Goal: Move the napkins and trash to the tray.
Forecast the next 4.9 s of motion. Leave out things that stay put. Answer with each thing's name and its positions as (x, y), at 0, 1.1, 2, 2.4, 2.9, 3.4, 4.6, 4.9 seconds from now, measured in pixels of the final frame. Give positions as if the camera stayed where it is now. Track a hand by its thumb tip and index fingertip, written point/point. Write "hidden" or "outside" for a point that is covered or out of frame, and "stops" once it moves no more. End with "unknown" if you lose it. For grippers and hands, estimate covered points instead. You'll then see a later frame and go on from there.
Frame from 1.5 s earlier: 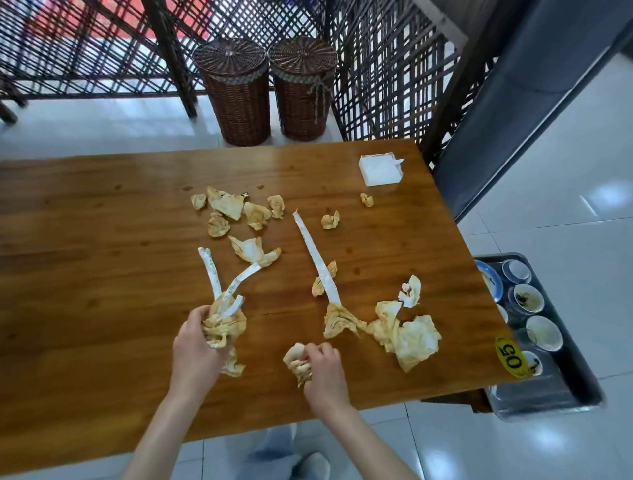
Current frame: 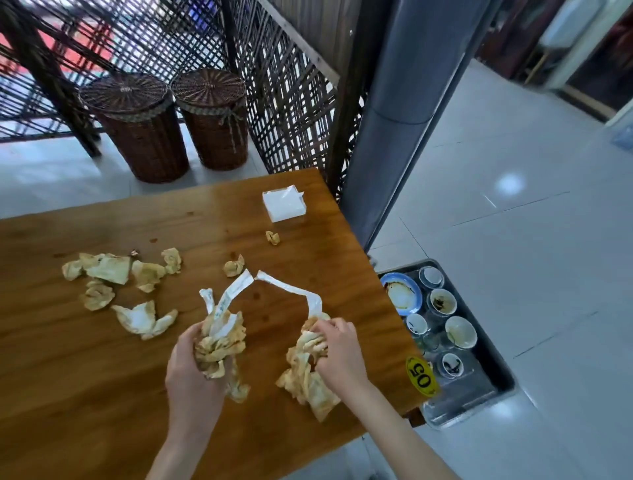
bunch of stained napkins and wrappers: (221, 341) (474, 319) (491, 369) (473, 359) (464, 354) (465, 362) (459, 372) (459, 372)
wad of stained napkins: (313, 341) (597, 340) (608, 369) (559, 362) (529, 353) (524, 355) (513, 352) (513, 352)
long white paper wrapper: (292, 288) (516, 313) (539, 350) (515, 349) (505, 343) (550, 378) (516, 364) (509, 360)
left hand: (229, 359)/(206, 324) (483, 331)/(468, 299) (495, 376)/(486, 357) (477, 364)/(468, 346) (472, 358)/(457, 342) (473, 364)/(458, 349) (466, 378)/(452, 360) (465, 377)/(453, 360)
right hand: (325, 349)/(306, 325) (531, 364)/(517, 344) (567, 399)/(548, 383) (533, 385)/(511, 370) (504, 376)/(488, 359) (491, 376)/(482, 357) (517, 381)/(513, 380) (512, 369)/(512, 369)

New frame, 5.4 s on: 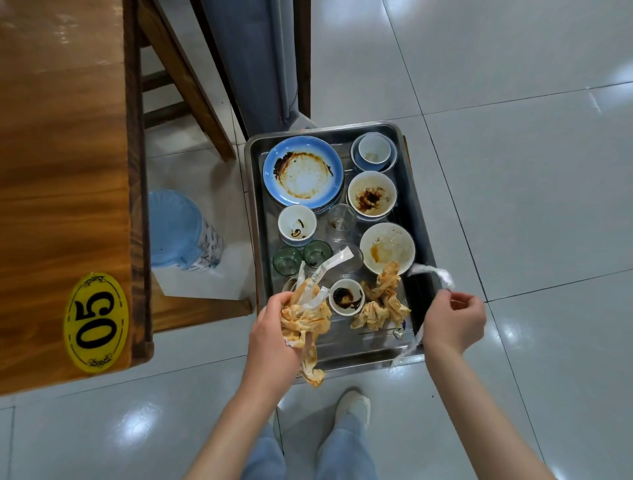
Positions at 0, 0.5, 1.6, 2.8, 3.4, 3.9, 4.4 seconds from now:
bunch of stained napkins and wrappers: (306, 319) (308, 320) (421, 325) (317, 308) (321, 316) (323, 315) (327, 316)
long white paper wrapper: (438, 277) (424, 261) (415, 234) stops
left hand: (317, 325)/(301, 294) (318, 327)/(304, 295) (437, 340)/(434, 293) (329, 322)/(300, 285) (327, 335)/(312, 282) (332, 315)/(313, 274) (337, 316)/(318, 274)
right hand: (449, 293)/(449, 295) (420, 268)/(429, 267) (393, 313)/(390, 303) (420, 305)/(419, 305) (403, 305)/(404, 298) (394, 298)/(406, 286) (392, 287)/(393, 293)

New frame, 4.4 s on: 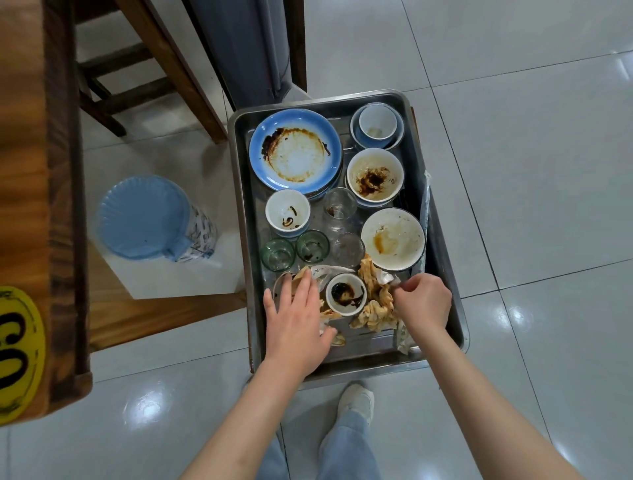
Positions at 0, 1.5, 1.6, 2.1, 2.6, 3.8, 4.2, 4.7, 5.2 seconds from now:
bunch of stained napkins and wrappers: (324, 315) (296, 350) stops

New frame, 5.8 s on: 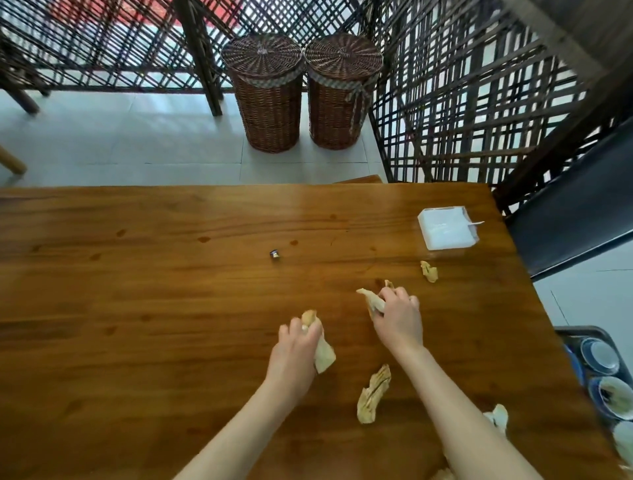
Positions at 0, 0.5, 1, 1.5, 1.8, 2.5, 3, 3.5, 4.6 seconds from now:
large stained napkin clump: (476, 478) (476, 478) (476, 478) (476, 478) (476, 478) (476, 478) outside outside (498, 466)
white stained napkin: (497, 418) (497, 418) (497, 418) (497, 418) (497, 418) (497, 418) (497, 418) (502, 429) (505, 469)
pale crumpled napkin bunch: (319, 344) (286, 257) (289, 268) (328, 316) (382, 386) (392, 412) (400, 458) outside outside
white and brown napkin: (373, 300) (418, 288) (417, 287) (413, 295) (421, 318) (467, 389) hidden hidden hidden
left hand: (309, 350)/(319, 314) (281, 269)/(282, 243) (283, 276)/(280, 258) (328, 329)/(329, 304) (381, 399)/(383, 360) (382, 425)/(386, 398) (396, 471)/(395, 437) outside outside
right hand: (371, 301)/(378, 289) (411, 291)/(443, 265) (415, 295)/(426, 262) (410, 300)/(417, 285) (419, 325)/(425, 306) (469, 398)/(472, 373) (444, 479)/(477, 423) outside/(496, 428) outside/(510, 460)

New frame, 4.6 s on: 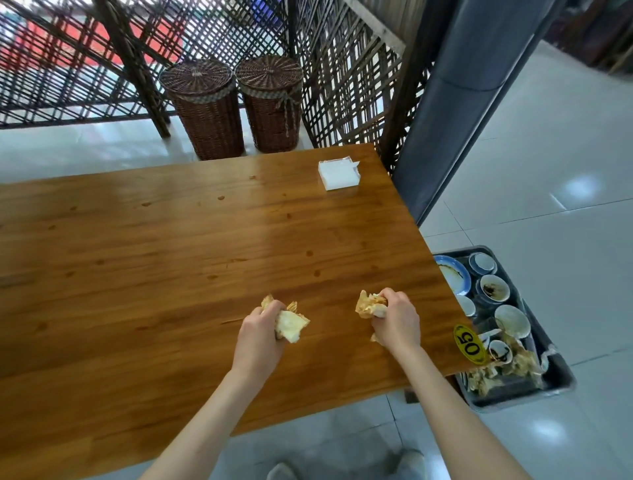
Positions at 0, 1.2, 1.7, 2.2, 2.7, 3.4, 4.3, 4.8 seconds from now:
large stained napkin clump: (371, 305) (521, 343) (508, 355) (507, 359) (505, 361) (510, 363) (517, 362) (517, 359)
pale crumpled napkin bunch: (289, 324) (487, 357) (472, 367) (469, 370) (470, 371) (471, 376) (477, 386) (484, 392)
left hand: (291, 336)/(288, 309) (520, 351)/(518, 334) (492, 361)/(497, 340) (494, 374)/(487, 333) (487, 376)/(482, 335) (489, 372)/(492, 357) (491, 373)/(485, 349) (496, 374)/(487, 358)
right hand: (372, 311)/(376, 297) (558, 337)/(554, 332) (538, 350)/(534, 339) (537, 358)/(533, 340) (529, 363)/(531, 337) (530, 364)/(537, 335) (544, 362)/(545, 353) (538, 350)/(540, 348)

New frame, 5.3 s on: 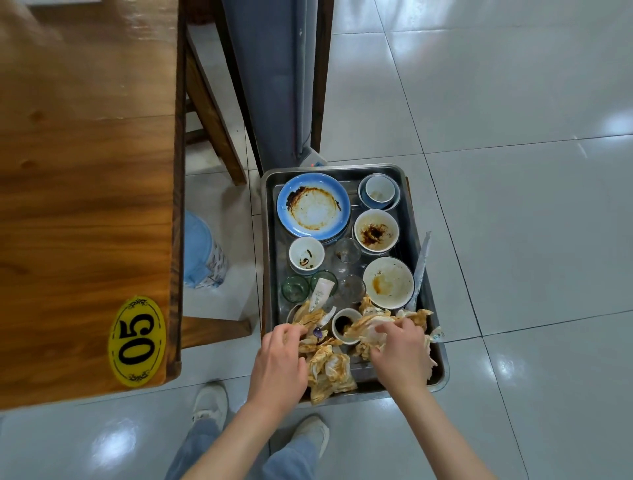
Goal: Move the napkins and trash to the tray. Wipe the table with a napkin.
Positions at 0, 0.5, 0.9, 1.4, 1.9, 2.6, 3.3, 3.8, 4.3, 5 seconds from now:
large stained napkin clump: (374, 330) (409, 333) (409, 333) (409, 333) (409, 333) hidden hidden hidden hidden hidden
left hand: (303, 350)/(308, 324) (320, 346)/(311, 297) (226, 391)/(174, 279) outside outside outside outside outside outside outside
right hand: (375, 341)/(376, 326) (367, 330)/(385, 296) (292, 369)/(335, 282) (14, 313)/(57, 208) outside/(12, 52) (75, 19)/outside (72, 13)/outside (68, 9)/outside (33, 30)/(33, 17) outside

